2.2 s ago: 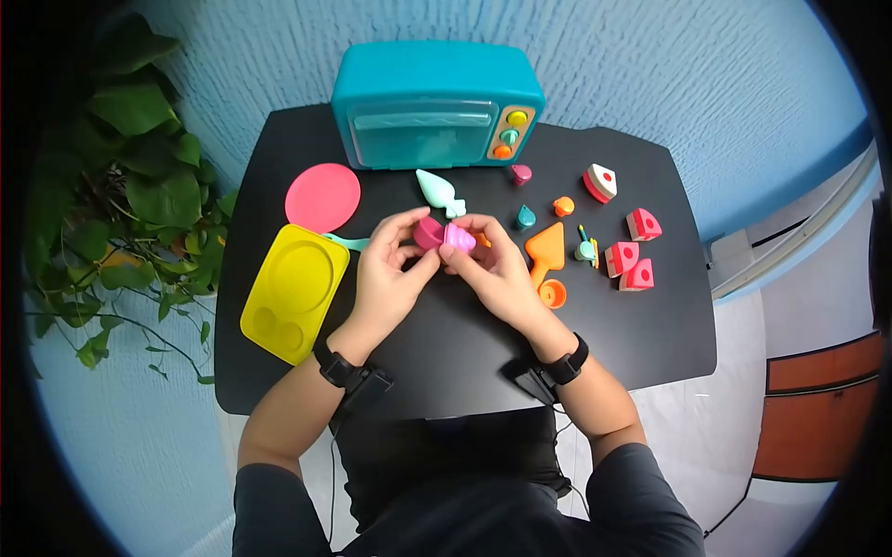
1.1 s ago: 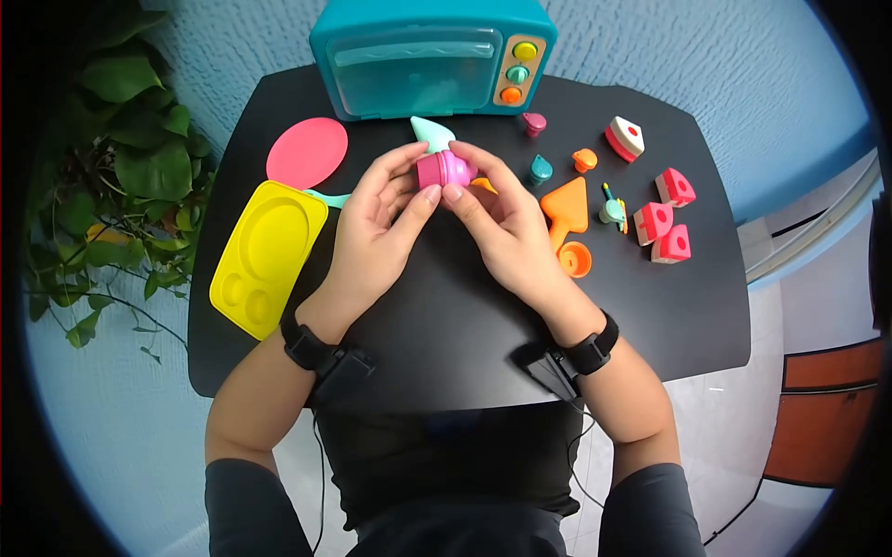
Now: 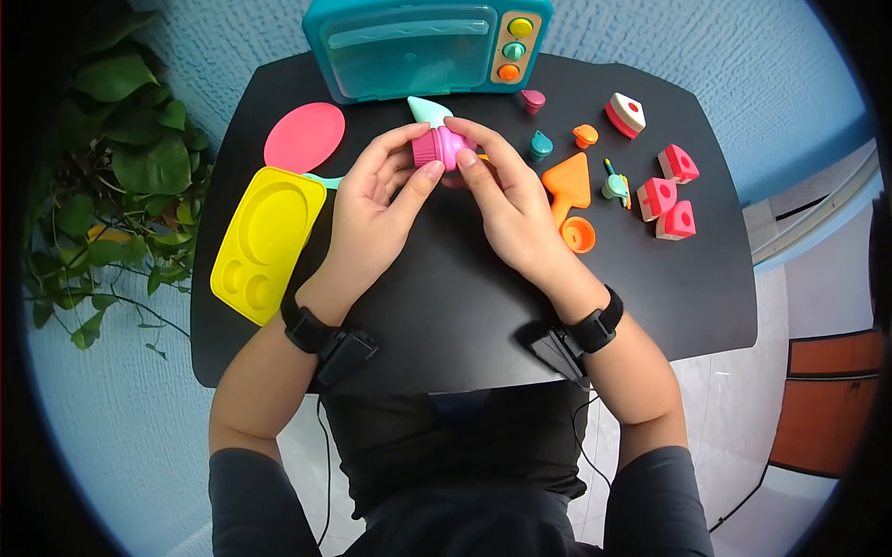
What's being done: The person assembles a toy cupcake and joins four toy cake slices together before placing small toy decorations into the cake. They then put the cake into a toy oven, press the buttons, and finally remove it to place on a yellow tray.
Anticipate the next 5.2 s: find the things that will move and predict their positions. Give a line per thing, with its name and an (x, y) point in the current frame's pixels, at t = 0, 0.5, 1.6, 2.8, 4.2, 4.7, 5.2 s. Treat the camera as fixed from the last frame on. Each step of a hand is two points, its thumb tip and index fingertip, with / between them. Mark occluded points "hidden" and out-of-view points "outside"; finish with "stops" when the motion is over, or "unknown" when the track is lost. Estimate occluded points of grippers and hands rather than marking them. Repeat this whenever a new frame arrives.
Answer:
dark pink cupcake base: (425, 148) hidden (426, 151) (435, 159) (436, 176) (431, 164) (438, 188)
pink swirl cupcake frosting: (452, 145) (450, 147) (452, 149) (461, 157) (450, 174) (459, 166) (454, 185)
right hand: (463, 152)/(446, 126) (462, 154)/(447, 128) (464, 152)/(447, 127) (478, 140)/(453, 150) (458, 163)/(467, 185) (480, 145)/(465, 177) (453, 167)/(465, 196)

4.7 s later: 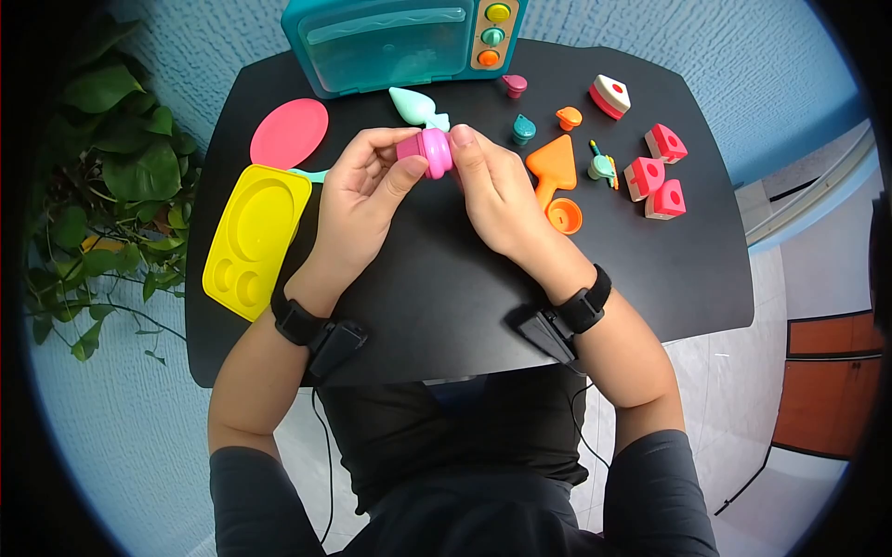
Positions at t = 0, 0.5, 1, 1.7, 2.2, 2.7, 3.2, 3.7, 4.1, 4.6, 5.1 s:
dark pink cupcake base: (410, 150) (418, 174) (418, 161) (398, 145) (422, 171) (416, 167) (456, 167) hidden hidden hidden hidden
pink swirl cupcake frosting: (438, 152) (433, 170) (438, 167) (419, 131) (440, 160) (426, 154) (454, 151) (454, 151) (454, 151) hidden hidden
orange cupcake base: (563, 216) (563, 216) (563, 216) (563, 216) (563, 216) (563, 216) (546, 232) (398, 170) (399, 167) (405, 155) (407, 153)
orange swirl cupcake frosting: hidden hidden hidden (467, 155) (467, 155) (482, 115) (595, 225) (469, 167) (463, 138) (446, 144) (441, 140)
left hand: (414, 155)/(422, 135) (411, 158)/(422, 171) (422, 166)/(428, 157) (419, 154)/(407, 121) (435, 185)/(427, 149) (429, 180)/(415, 150) (419, 180)/(401, 151) (443, 190)/(434, 146) (433, 182)/(421, 135) (428, 175)/(416, 125) (428, 171)/(418, 122)
right hand: (457, 129)/(446, 163) (432, 152)/(447, 181) (442, 142)/(446, 186) (518, 97)/(482, 148) (463, 156)/(459, 124) (478, 123)/(483, 98) (569, 208)/(582, 186) (445, 152)/(445, 150) (488, 119)/(463, 102) (443, 157)/(442, 116) (442, 159)/(435, 116)

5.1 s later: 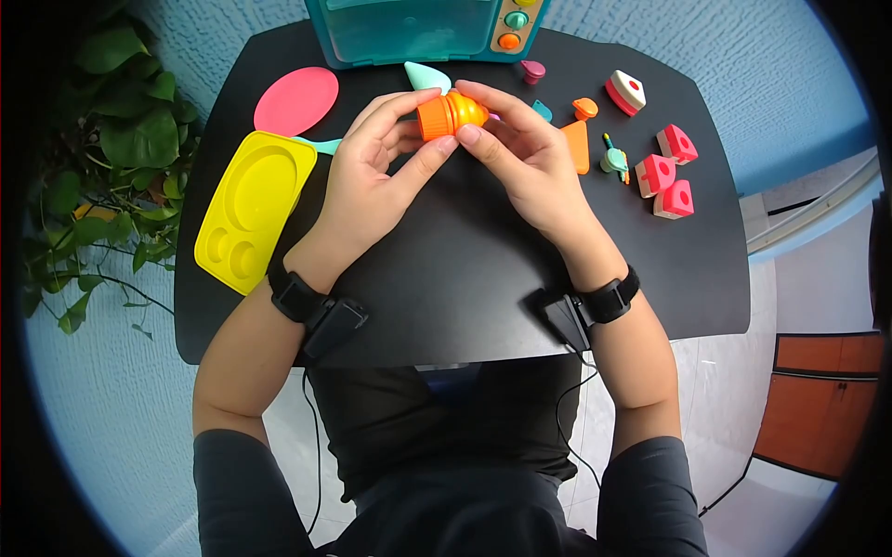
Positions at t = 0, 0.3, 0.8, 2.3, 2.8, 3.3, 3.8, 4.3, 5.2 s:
orange cupcake base: (435, 118) (435, 117) (434, 117) (434, 116) (436, 120) (449, 134) (432, 115) (438, 124) (430, 118)
orange swirl cupcake frosting: (467, 111) (468, 112) (468, 111) (466, 115) (467, 119) (474, 131) (463, 117) stops
left hand: (447, 145)/(440, 94) (448, 144)/(441, 93) (447, 144)/(439, 92) (439, 137)/(440, 94) (441, 139)/(442, 99) (453, 156)/(455, 108) (438, 131)/(439, 97) (445, 144)/(444, 102) (437, 135)/(436, 99)
right hand: (464, 132)/(458, 89) (465, 129)/(458, 89) (466, 133)/(458, 86) (472, 126)/(459, 89) (470, 125)/(458, 95) (480, 113)/(458, 116) (476, 115)/(459, 102) (472, 119)/(459, 124) (472, 121)/(459, 112)

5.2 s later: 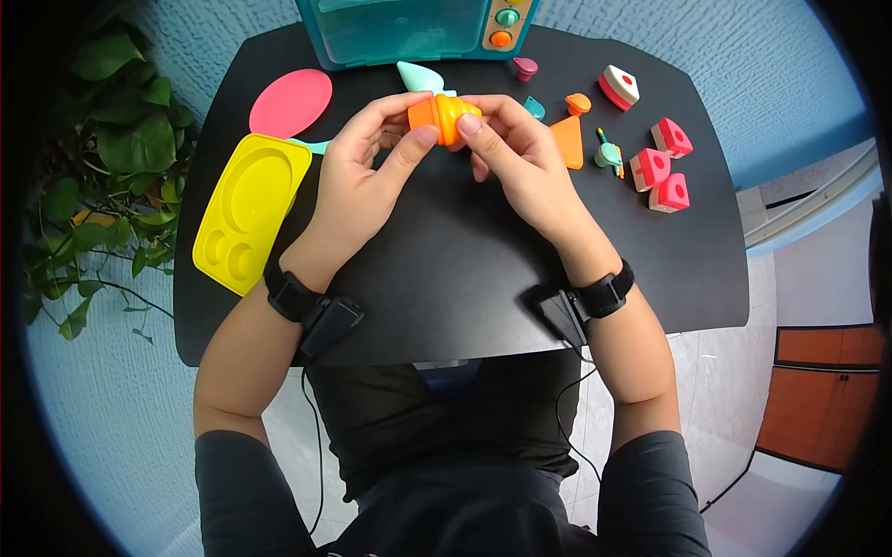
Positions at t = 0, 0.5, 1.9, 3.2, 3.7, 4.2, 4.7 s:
pink swirl cupcake frosting: hidden hidden (476, 122) (480, 160) (508, 139) (244, 72) hidden
orange cupcake base: (422, 117) (429, 123) (422, 150) (443, 160) (461, 131) (237, 91) (268, 59)
orange swirl cupcake frosting: (454, 118) (456, 122) (427, 135) (443, 146) (464, 115) (221, 79) (260, 47)
left hand: (429, 134)/(428, 98) (439, 146)/(435, 102) (429, 162)/(420, 121) (434, 175)/(431, 126) (438, 166)/(419, 122) (437, 169)/(433, 153) (453, 163)/(460, 125)
right hand: (464, 119)/(451, 110) (468, 116)/(460, 128) (470, 136)/(477, 94) (430, 174)/(443, 122) (459, 132)/(469, 102) (217, 96)/(238, 63) (250, 61)/(267, 39)

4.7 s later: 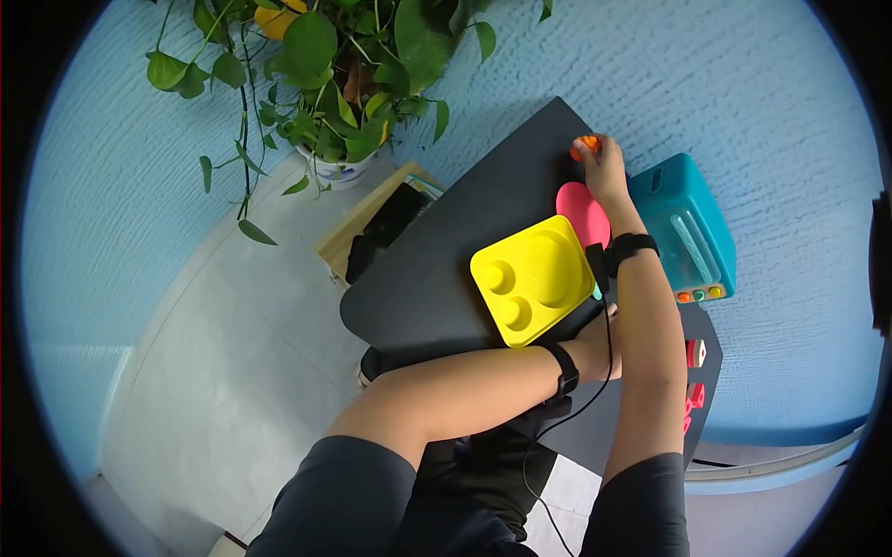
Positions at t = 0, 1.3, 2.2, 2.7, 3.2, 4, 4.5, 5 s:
right hand: (575, 141)/(591, 137) (633, 274)/(662, 232) (677, 399)/(692, 389) stops

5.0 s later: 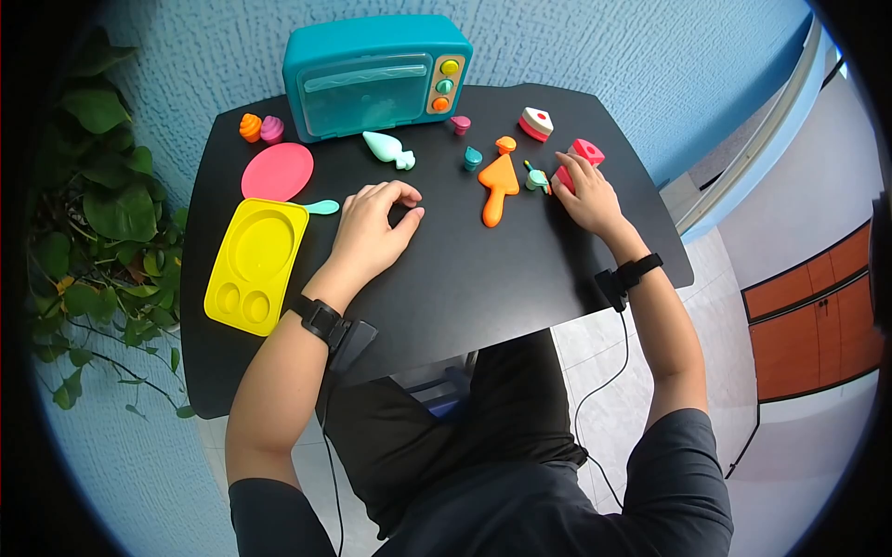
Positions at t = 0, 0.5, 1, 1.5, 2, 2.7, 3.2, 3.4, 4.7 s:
pink and white cake slice: (564, 177) (563, 170) (560, 161) (396, 172) (378, 173) (385, 173) (379, 168) (380, 163) (386, 165)
pink and white cake slice: hidden hidden hidden (428, 185) (462, 179) (439, 146) (433, 154) stops

